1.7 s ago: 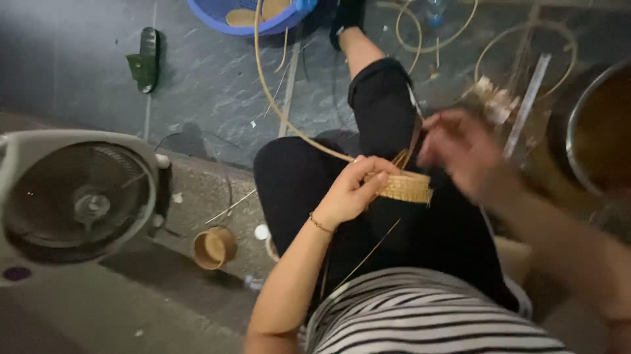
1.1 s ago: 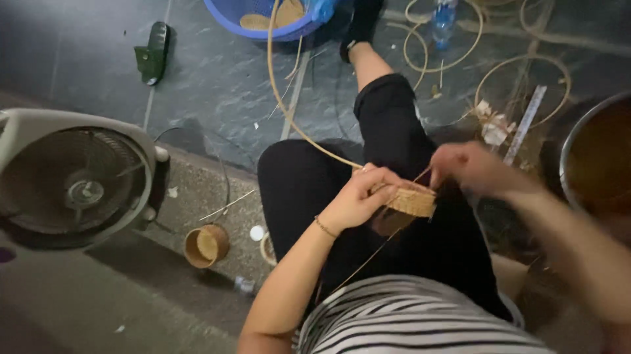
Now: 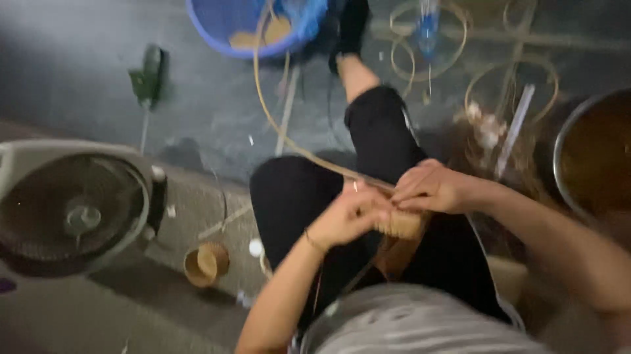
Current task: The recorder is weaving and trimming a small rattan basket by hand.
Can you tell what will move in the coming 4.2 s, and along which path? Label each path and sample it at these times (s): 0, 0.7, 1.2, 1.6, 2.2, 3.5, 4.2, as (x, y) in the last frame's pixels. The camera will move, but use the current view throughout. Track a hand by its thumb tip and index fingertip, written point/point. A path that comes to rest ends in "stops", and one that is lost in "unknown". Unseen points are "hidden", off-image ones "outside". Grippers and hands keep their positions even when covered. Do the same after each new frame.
black binder clip: (425, 216) (420, 217) (423, 225) (420, 222) (421, 221) (422, 215) (414, 226)
thin rattan weaving strand: (392, 256) (415, 160) (401, 245) (416, 185) (396, 260) (409, 181) (383, 260)
left hand: (387, 213)/(388, 208) (388, 202)/(394, 196) (390, 210)/(395, 208) (389, 208)/(394, 204) (385, 222)/(390, 216) (388, 213)/(395, 207) (381, 225)/(388, 219)
right hand: (408, 197)/(399, 194) (420, 198)/(423, 188) (414, 179)/(408, 182) (429, 155)/(420, 167) (417, 177)/(412, 177) (419, 155)/(413, 168) (424, 164)/(416, 165)

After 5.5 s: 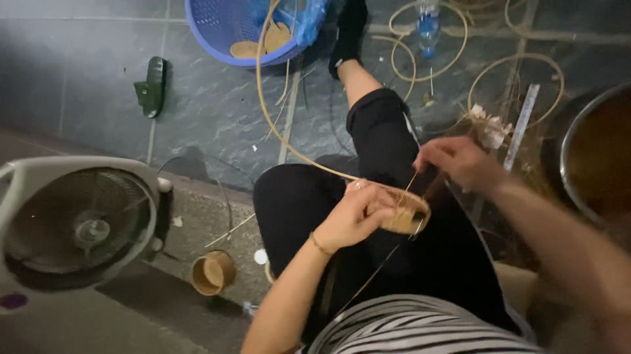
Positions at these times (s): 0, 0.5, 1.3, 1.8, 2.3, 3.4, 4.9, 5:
small woven rattan basket in progress: (402, 213) (398, 219) (397, 204) (403, 206) (402, 207) (403, 207) (410, 234) (410, 234)
black binder clip: (418, 218) (409, 228) (412, 216) (413, 209) (412, 208) (403, 203) (409, 201) (408, 201)
thin rattan weaving strand: (410, 183) (381, 282) (403, 165) (426, 172) (388, 245) (430, 159) (452, 179) (454, 179)
long thick rattan cane: (271, 124) (262, 126) (269, 128) (259, 127) (262, 112) (257, 123) (289, 131) (288, 129)
left hand: (390, 210)/(394, 203) (387, 218)/(391, 212) (391, 199)/(396, 194) (392, 204)/(396, 199) (388, 208)/(398, 201) (392, 195)/(391, 192) (411, 258)/(405, 223) (409, 257)/(403, 222)
right hand: (420, 167)/(413, 171) (405, 203)/(399, 200) (416, 211)/(414, 204) (452, 140)/(437, 155) (406, 191)/(399, 187) (407, 184)/(396, 188) (421, 210)/(411, 201) (419, 210)/(409, 200)

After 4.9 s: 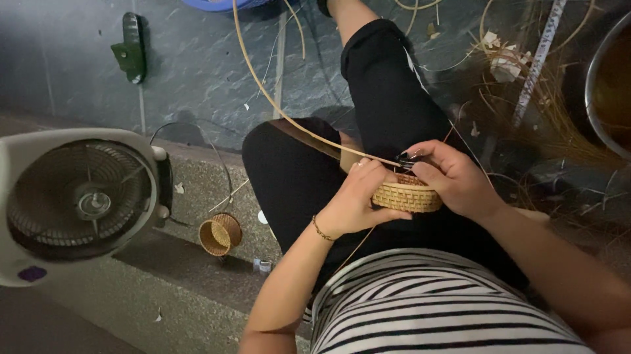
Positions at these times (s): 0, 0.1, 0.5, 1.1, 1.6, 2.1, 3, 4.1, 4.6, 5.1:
black binder clip: (404, 159) (404, 159) (405, 156) (424, 164) (433, 175) hidden hidden hidden hidden hidden
thin rattan weaving strand: (451, 131) (452, 131) (453, 129) (414, 162) (450, 136) (439, 153) hidden (439, 229) (434, 192) (427, 144)
long thick rattan cane: (264, 92) (263, 90) (261, 87) (254, 83) (254, 82) (261, 85) (258, 89) (264, 96) stops
left hand: (406, 220)/(399, 184) (405, 219)/(398, 183) (404, 216)/(395, 180) (400, 209)/(404, 175) (403, 212)/(403, 176) (412, 215)/(403, 174) (405, 180)/(405, 181) (396, 203)/(400, 200) (404, 188)/(411, 186) (408, 187)/(416, 183)
right hand: (417, 168)/(407, 159) (416, 168)/(405, 159) (416, 166)/(405, 156) (433, 155)/(423, 161) (427, 162)/(418, 174) (452, 198)/(429, 180) unknown

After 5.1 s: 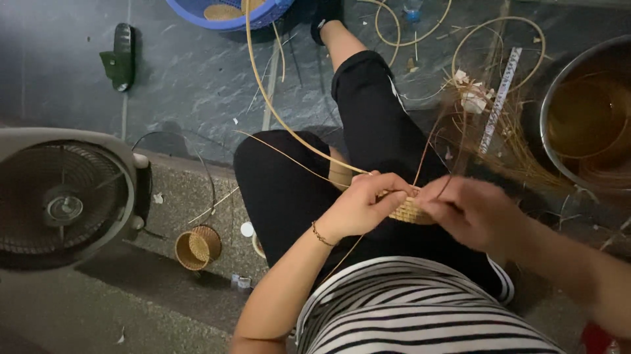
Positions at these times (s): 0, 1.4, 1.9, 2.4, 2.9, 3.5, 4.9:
small woven rattan basket in progress: (410, 207) (407, 208) (406, 209) (407, 190) (411, 195) (413, 197) (403, 198)
thin rattan weaving strand: (424, 157) (383, 232) (408, 170) (395, 141) (410, 154) (438, 152) hidden
left hand: (405, 197)/(413, 193) (390, 202)/(396, 199) (387, 204)/(391, 201) (393, 181)/(399, 179) (393, 190)/(399, 187) (391, 188)/(395, 185) (383, 195)/(387, 188)
right hand: (432, 198)/(436, 188) (411, 196)/(396, 192) (439, 144)/(432, 143) (423, 158)/(426, 149) (414, 187)/(409, 184) (489, 81)/(489, 83) (414, 180)/(409, 179)

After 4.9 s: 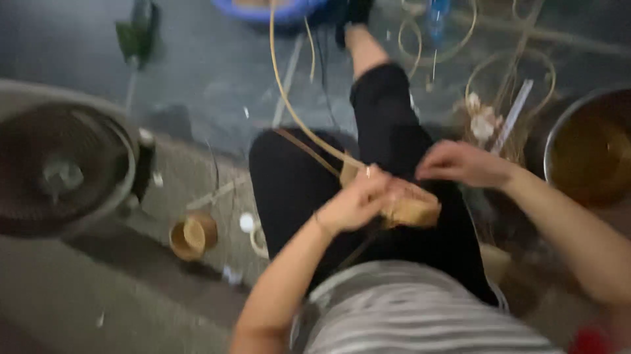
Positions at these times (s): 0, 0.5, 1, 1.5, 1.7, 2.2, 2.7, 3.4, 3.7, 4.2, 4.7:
small woven rattan basket in progress: (410, 206) (408, 198) (407, 199) (414, 206) (413, 203) (414, 195) (413, 205) (408, 199) (414, 198) (411, 192) (404, 197)
thin rattan weaving strand: hidden (415, 167) (423, 157) (396, 234) (401, 214) (417, 155) (414, 184) (424, 170) (424, 160) (416, 170) (401, 176)
left hand: (392, 201)/(396, 195) (396, 187)/(396, 184) (404, 180)/(413, 181) (398, 205)/(402, 201) (398, 199)/(403, 194) (403, 185)/(406, 183) (403, 190)/(406, 188) (399, 187)/(401, 187) (408, 187)/(411, 184) (402, 183)/(404, 181) (398, 187)/(395, 187)
right hand: (420, 191)/(414, 190) (509, 99)/(507, 104) (422, 193)/(421, 185) (419, 191)/(410, 189) (416, 190)/(404, 186) (442, 156)/(439, 147) (422, 195)/(417, 189) (459, 136)/(460, 139) (437, 159)/(437, 151) (428, 188)/(425, 183) (420, 195)/(410, 193)

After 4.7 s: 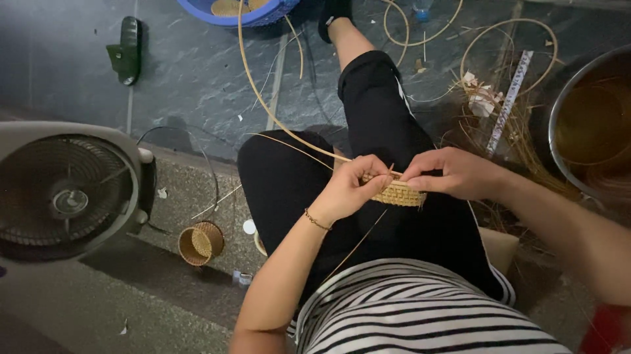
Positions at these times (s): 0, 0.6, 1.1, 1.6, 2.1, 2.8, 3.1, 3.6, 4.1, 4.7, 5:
thin rattan weaving strand: (392, 169) (391, 174) (415, 158) (408, 159) (402, 169) (399, 170) (403, 167) (402, 167) (401, 171) (399, 174) (408, 156)
long thick rattan cane: (261, 101) (263, 98) (267, 110) (262, 108) (265, 109) (266, 112) (267, 113) (266, 112) (261, 108) stops
left hand: (389, 181)/(387, 181) (387, 194)/(391, 191) (388, 177)/(394, 180) (395, 184)/(399, 181) (396, 183)/(399, 182) (396, 183)/(400, 180) (395, 183)/(399, 182) (394, 182)/(397, 181) (388, 195)/(394, 191) (393, 182)/(392, 180) (392, 183)/(391, 182)
right hand: (412, 187)/(403, 185) (406, 185)/(398, 185) (441, 135)/(443, 132) (409, 173)/(414, 163) (408, 189)/(408, 175) (407, 195)/(406, 183) (411, 191)/(408, 179) (407, 193)/(407, 186) (410, 173)/(408, 172) (406, 171)/(403, 168) (431, 144)/(432, 139)

